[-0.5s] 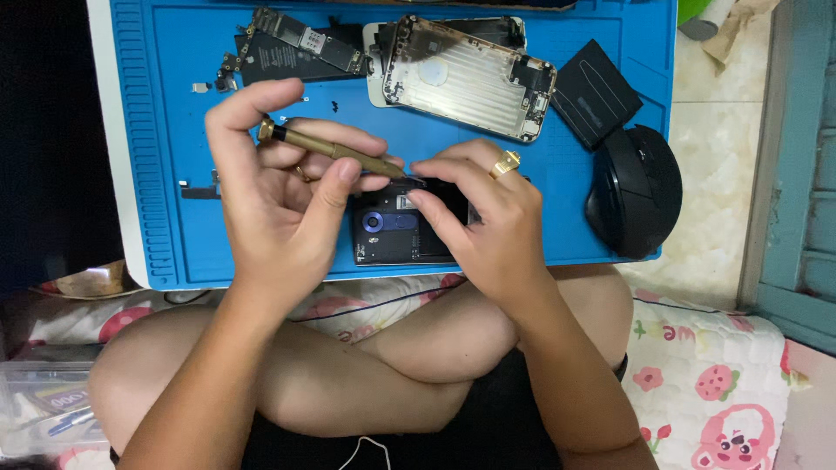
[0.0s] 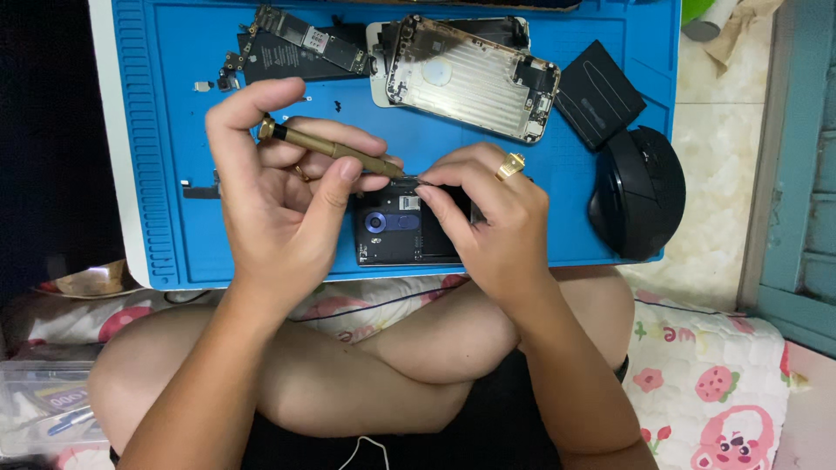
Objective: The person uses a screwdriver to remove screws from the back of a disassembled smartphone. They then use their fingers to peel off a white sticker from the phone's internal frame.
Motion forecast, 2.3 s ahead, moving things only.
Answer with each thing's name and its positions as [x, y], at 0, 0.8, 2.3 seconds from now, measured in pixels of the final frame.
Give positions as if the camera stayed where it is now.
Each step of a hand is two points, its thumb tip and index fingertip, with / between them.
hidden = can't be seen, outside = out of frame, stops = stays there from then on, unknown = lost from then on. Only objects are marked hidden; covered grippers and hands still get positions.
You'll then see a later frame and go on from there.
right hand: [422, 178]/[424, 183] [420, 179]/[427, 183] [521, 171]/[528, 182]

